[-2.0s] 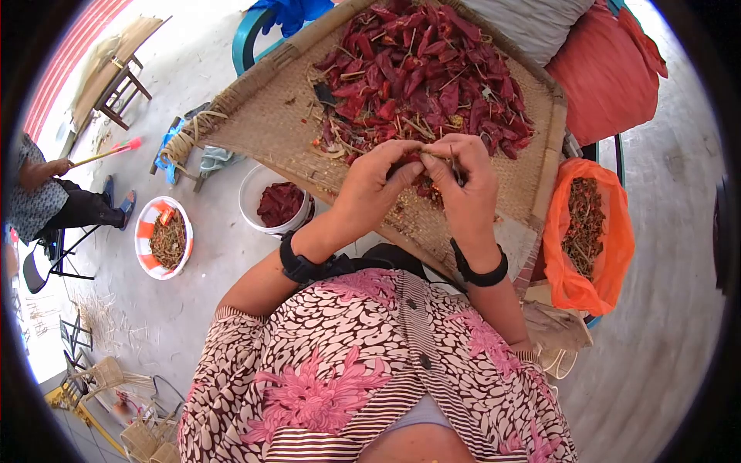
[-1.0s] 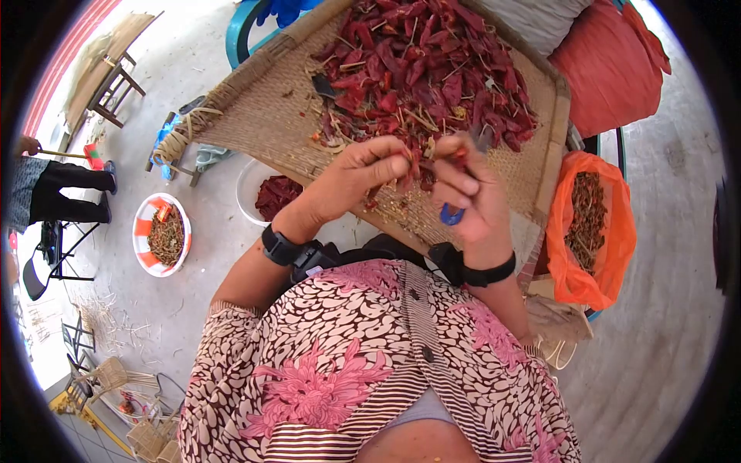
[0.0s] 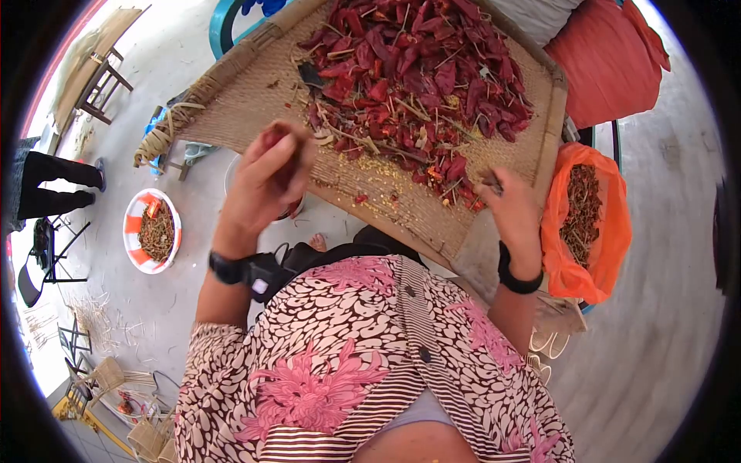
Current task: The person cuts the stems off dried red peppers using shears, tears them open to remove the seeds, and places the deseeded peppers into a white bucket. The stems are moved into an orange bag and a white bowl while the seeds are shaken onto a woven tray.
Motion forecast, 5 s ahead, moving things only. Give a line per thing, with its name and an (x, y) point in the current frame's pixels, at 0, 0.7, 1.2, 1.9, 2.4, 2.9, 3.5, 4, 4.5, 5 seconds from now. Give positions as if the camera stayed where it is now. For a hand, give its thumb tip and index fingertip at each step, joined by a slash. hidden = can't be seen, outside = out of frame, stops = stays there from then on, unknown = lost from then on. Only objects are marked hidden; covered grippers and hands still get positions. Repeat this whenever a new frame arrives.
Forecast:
small blue-handled shears: (492, 182) (483, 153) (468, 161) (456, 169) (447, 177) (424, 176) (420, 183) (471, 187) (434, 192) (428, 205)
dried red pepper: hidden hidden (421, 168) (396, 169) (396, 166) (373, 174) (379, 175) (400, 212) (396, 188) (395, 182)
left hand: (285, 137)/(302, 132) (236, 173)/(230, 175) (347, 209)/(367, 177) (389, 181)/(398, 159) (392, 168)/(401, 156) (376, 156)/(382, 159) (382, 171)/(377, 178) (398, 208)/(394, 212) (408, 177)/(399, 184) (406, 178)/(395, 183)
right hand: (484, 184)/(489, 174) (464, 154)/(473, 151) (437, 159)/(441, 143) (422, 172)/(427, 151) (413, 164)/(420, 157) (395, 181)/(407, 164) (396, 189)/(404, 176) (474, 154)/(449, 161) (408, 197)/(416, 185) (419, 177)/(410, 196)

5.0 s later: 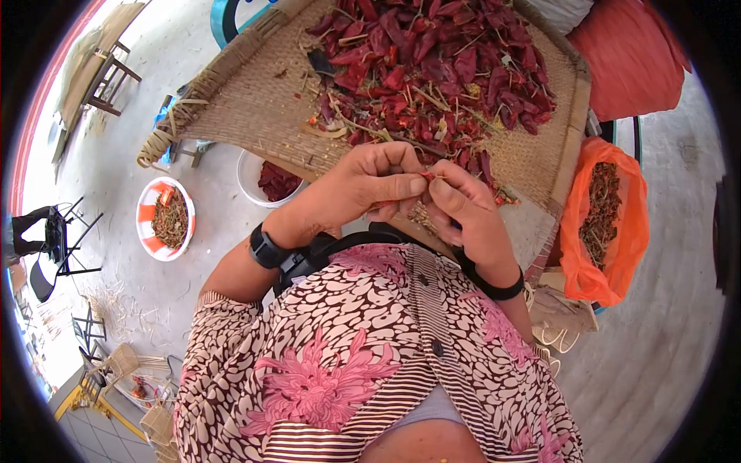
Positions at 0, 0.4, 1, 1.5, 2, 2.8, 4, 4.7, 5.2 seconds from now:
small blue-handled shears: (446, 210) (453, 220) (461, 217) (537, 167) (505, 164) (526, 191) (518, 193) (482, 130) (486, 169)
dried red pepper: (411, 184) (424, 183) (432, 182) (410, 167) (393, 156) (371, 139) (390, 160) (379, 159) (409, 139)
left hand: (423, 181)/(412, 185) (420, 178)/(405, 186) (427, 176)/(414, 183) (413, 181)/(419, 167) (433, 165)/(440, 163) (400, 143)/(399, 141) (421, 172)/(418, 170) (409, 166)/(405, 167) (440, 151)/(447, 125)
right hand: (438, 180)/(427, 197) (446, 179)/(434, 204) (450, 165)/(438, 195) (519, 153)/(529, 155) (486, 166)/(496, 156) (521, 203)/(526, 186) (509, 198)/(514, 188) (471, 134)/(483, 122) (480, 148)/(466, 132)

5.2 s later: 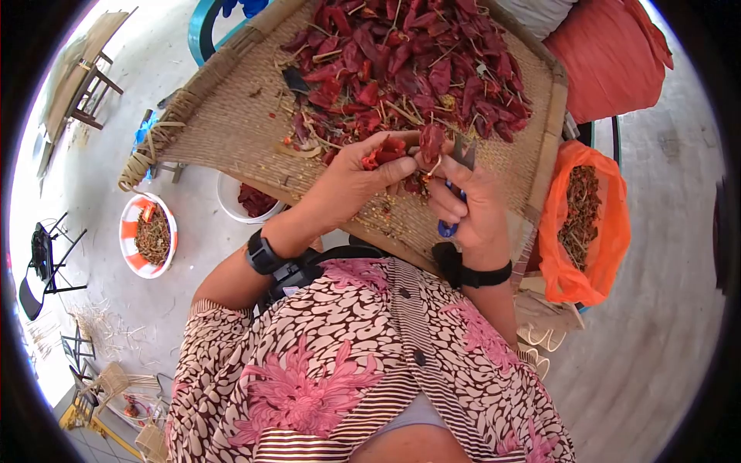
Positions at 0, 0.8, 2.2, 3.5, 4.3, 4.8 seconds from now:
small blue-handled shears: (457, 178) (440, 165) (447, 173) (480, 188) (453, 189) (419, 152)
dried red pepper: (383, 153) (360, 160) (348, 170) hidden hidden hidden
dried red pepper: (431, 145) (397, 163) (365, 155) hidden hidden hidden
left hand: (413, 163)/(420, 137) (390, 168)/(400, 148) (396, 197)/(397, 171) (242, 190)/(241, 183) (340, 231)/(359, 214) (365, 192)/(378, 172)
right hand: (451, 159)/(437, 144) (410, 159)/(412, 155) (413, 168)/(415, 165) (472, 193)/(474, 185) (435, 196)/(438, 180) (413, 159)/(416, 141)

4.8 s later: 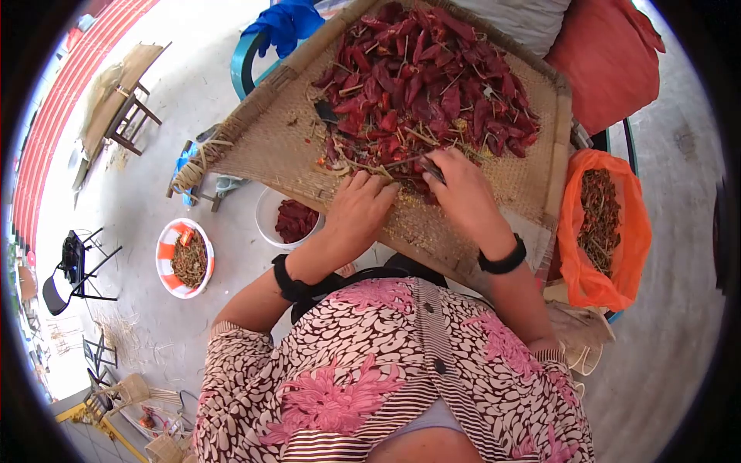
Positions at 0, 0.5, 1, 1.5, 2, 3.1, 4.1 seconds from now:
small blue-handled shears: (433, 169) (438, 161) (444, 151) (449, 183) (431, 176) (432, 177) (415, 180)
dried red pepper: hidden hidden (413, 148) (392, 169) (380, 173) (377, 174) (376, 180)
left hand: (387, 207)/(398, 188) (385, 195)/(392, 174) (416, 161)/(418, 130) (394, 174)/(396, 153) (384, 172)/(383, 151) (377, 164)/(380, 156) (373, 169)/(386, 162)
right hand: (428, 175)/(430, 160) (409, 128)/(398, 115) (418, 160)/(417, 152) (412, 176)/(419, 156) (400, 181)/(405, 157) (402, 173)/(409, 155) (393, 171)/(394, 154)

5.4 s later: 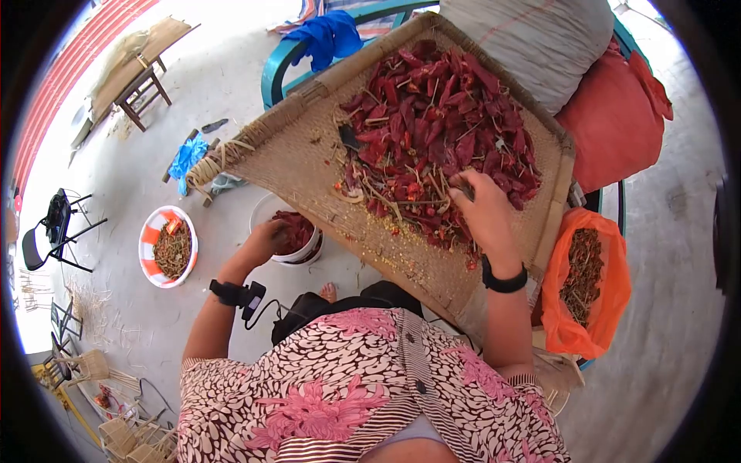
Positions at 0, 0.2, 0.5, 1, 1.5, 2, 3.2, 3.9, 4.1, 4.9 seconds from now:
small blue-handled shears: (465, 189) (421, 153) (399, 144) (413, 144) (435, 199) (417, 207) (410, 142) (426, 166) (426, 171) (426, 189)
dried red pepper: hidden hidden hidden hidden (396, 179) (385, 196) (360, 192) (368, 191) (371, 191) (349, 173)
dried red pepper: hidden hidden hidden hidden hidden hidden (388, 137) (400, 168) (386, 179) (364, 165)
left hand: (286, 235)/(289, 226) (293, 230)/(297, 216) (316, 276)/(325, 261) (365, 224)/(373, 202) (390, 182)/(396, 161) (397, 204)/(399, 188) (387, 200)/(382, 195) (388, 188)/(400, 149) (391, 192)/(391, 170) (382, 171)/(378, 154)
right hand: (454, 191)/(459, 177) (413, 157)/(413, 144) (398, 149)/(399, 134) (411, 150)/(415, 139) (411, 193)/(412, 187) (397, 190)/(398, 181) (405, 145)/(404, 127) (402, 169)/(407, 156) (419, 147)/(423, 141) (413, 156)/(408, 154)

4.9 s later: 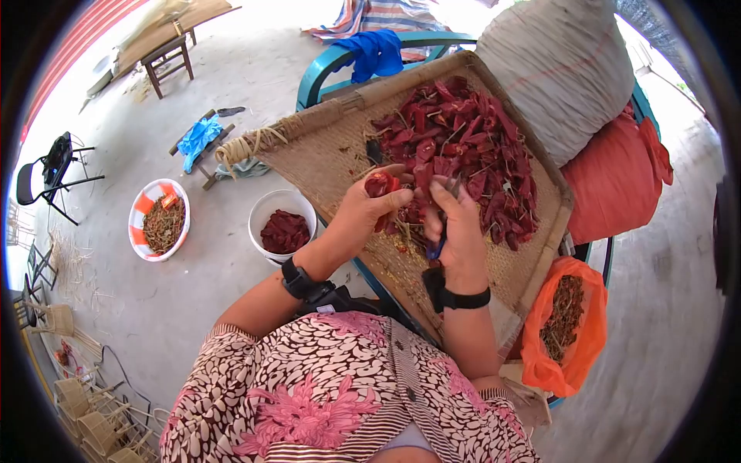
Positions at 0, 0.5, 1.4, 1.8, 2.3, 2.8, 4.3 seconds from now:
small blue-handled shears: (443, 214) (451, 212) (450, 205) (389, 171) (443, 200) (445, 202) (431, 217)
dried red pepper: (377, 185) (384, 200) (348, 184) (318, 181) (373, 187) (390, 202) (405, 207)
dried red pepper: (393, 181) (400, 202) (361, 180) (330, 175) hidden hidden hidden
dried red pepper: (423, 177) (417, 207) (372, 203) (340, 205) hidden hidden hidden
dried red pepper: hidden hidden hidden hidden (415, 177) (415, 194) hidden
left hand: (410, 190)/(405, 174) (414, 213)/(407, 195) (370, 186)/(369, 179) (344, 177)/(338, 170) (402, 187)/(394, 177) (412, 206)/(398, 185) (413, 226)/(407, 213)
right hand: (438, 182)/(433, 179) (431, 199)/(428, 190) (441, 203)/(446, 194) (397, 179)/(393, 162) (422, 190)/(425, 184) (420, 191)/(424, 181) (421, 201)/(422, 200)

